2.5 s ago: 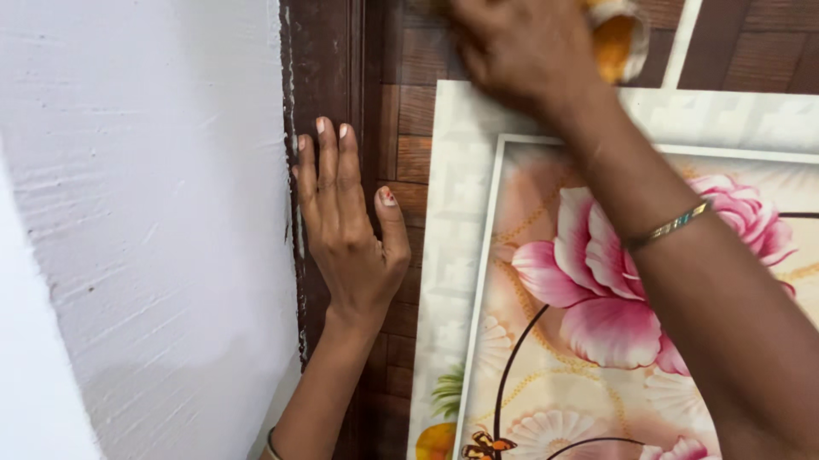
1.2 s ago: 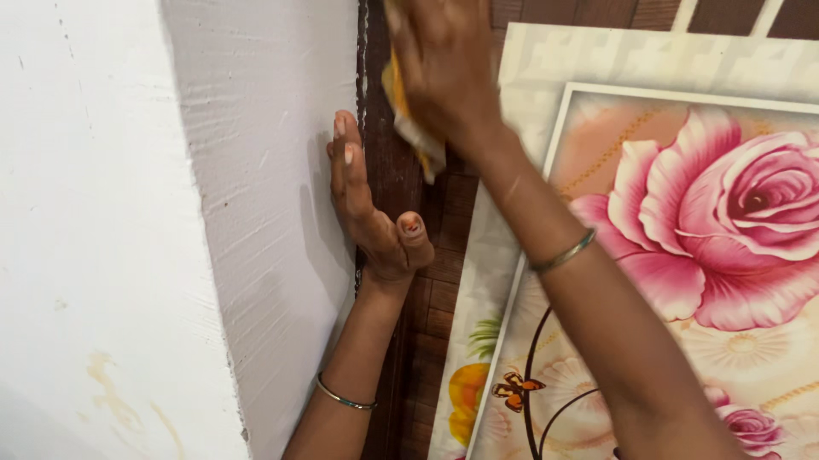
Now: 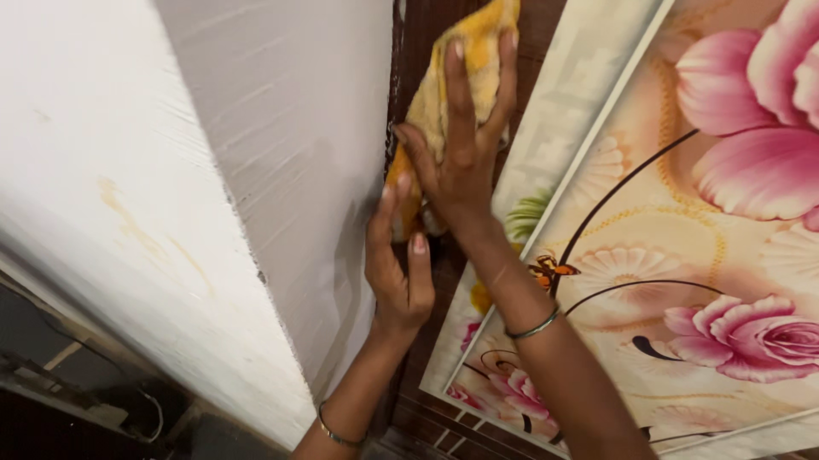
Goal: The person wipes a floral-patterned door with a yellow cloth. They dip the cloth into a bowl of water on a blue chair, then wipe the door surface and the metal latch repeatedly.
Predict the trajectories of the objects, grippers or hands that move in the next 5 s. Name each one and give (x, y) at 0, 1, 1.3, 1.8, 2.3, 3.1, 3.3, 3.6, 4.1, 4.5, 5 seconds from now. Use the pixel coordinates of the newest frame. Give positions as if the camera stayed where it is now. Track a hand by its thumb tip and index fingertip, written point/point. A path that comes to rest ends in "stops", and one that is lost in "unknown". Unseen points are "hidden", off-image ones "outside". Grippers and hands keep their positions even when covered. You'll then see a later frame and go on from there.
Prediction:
yellow cloth: (450, 102) (446, 246) (441, 238) (421, 326) (456, 343) (451, 309) (441, 342) (463, 352) (616, 289) (590, 377) (640, 408)
left hand: (414, 237)/(387, 189) (426, 321)/(414, 297) (441, 303)/(411, 275) (417, 385)/(401, 347) (464, 390)/(450, 354) (497, 348)/(476, 311) (471, 388)/(460, 360) (475, 394)/(466, 371) (592, 334)/(591, 290) (572, 412)/(573, 377) (638, 459)/(633, 408)
right hand: (399, 122)/(458, 66) (425, 261)/(462, 235) (415, 253)/(460, 228) (401, 335)/(431, 319) (445, 350)/(462, 326) (462, 317)/(455, 297) (458, 359)/(445, 330) (481, 375)/(463, 349) (605, 308)/(602, 290) (587, 400)/(600, 379) (636, 440)/(660, 411)

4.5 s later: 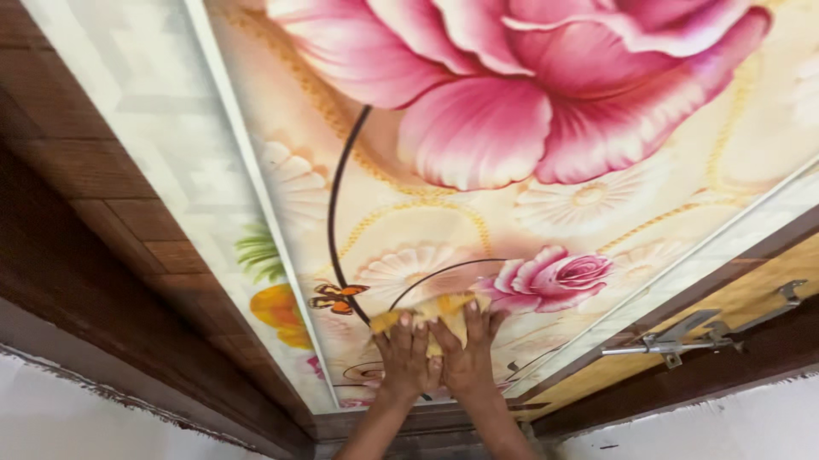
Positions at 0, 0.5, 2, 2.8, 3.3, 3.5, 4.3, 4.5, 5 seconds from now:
yellow cloth: (433, 314) (489, 315) (689, 329) (649, 297) (651, 362) (703, 314) (778, 344) (763, 299) (703, 352)
metal door latch: (669, 349) (669, 349) (669, 349) (669, 349) (669, 349) (676, 346) (715, 332) (724, 339) (704, 356)
left hand: (437, 352)/(420, 321) (504, 363)/(484, 317) (661, 341)/(666, 317) (646, 332)/(650, 304) (676, 346)/(682, 311) (678, 336)/(677, 298) (684, 312)/(699, 287) (685, 322)/(700, 313) (649, 403)/(672, 396)
right hand: (434, 343)/(435, 317) (497, 347)/(503, 310) (685, 328)/(694, 309) (587, 309)/(634, 282) (662, 357)/(667, 329) (696, 339)/(726, 309) (796, 353)/outside (758, 334)/(789, 291) (711, 356)/(718, 323)

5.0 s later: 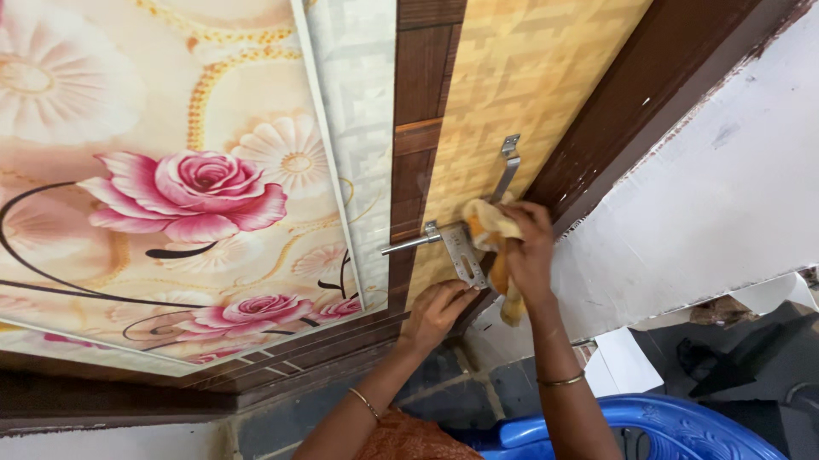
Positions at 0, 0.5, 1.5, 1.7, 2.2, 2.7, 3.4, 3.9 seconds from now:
yellow cloth: (495, 240) (484, 299) (431, 267) (451, 250) (492, 228) (453, 188) (535, 184) (496, 212)
metal door latch: (454, 245) (464, 237) (465, 232) (481, 224) (461, 224) stops
left hand: (460, 303)/(474, 290) (462, 300)/(471, 294) (454, 290)/(449, 275) (451, 281)/(450, 268) (452, 277)/(441, 251) (437, 259)/(429, 230) (433, 260)/(433, 237) (434, 263)/(433, 238)
right hand: (506, 242)/(498, 209) (510, 301)/(480, 279) (448, 284)/(419, 271) (477, 261)/(449, 240) (504, 248)/(499, 219) (450, 202)/(454, 168) (516, 187)/(562, 154) (492, 214)/(529, 192)

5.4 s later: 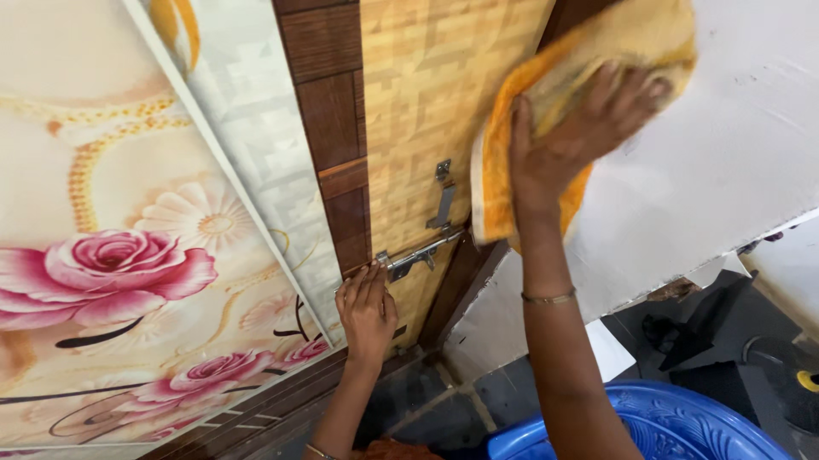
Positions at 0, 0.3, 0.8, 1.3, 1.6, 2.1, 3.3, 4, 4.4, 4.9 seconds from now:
yellow cloth: (576, 109) (537, 164) (487, 258) (442, 183) (448, 208) (425, 249) (378, 220) (344, 235) (346, 271) (174, 243)
left hand: (382, 292)/(382, 269) (382, 291)/(382, 269) (384, 294)/(381, 271) (382, 296)/(380, 272) (382, 297)/(379, 273) (383, 297)/(381, 272) (361, 262)/(336, 238) (317, 245)/(317, 226) (319, 303)/(312, 278) (154, 285)/(102, 259)
right hand: (533, 96)/(621, 77) (493, 163)/(549, 152) (472, 272)/(483, 256) (426, 199)/(464, 175) (429, 221)/(462, 208) (415, 238)/(436, 216) (388, 199)/(415, 210) (332, 251)/(354, 219) (352, 275)/(368, 238) (201, 259)/(205, 206)

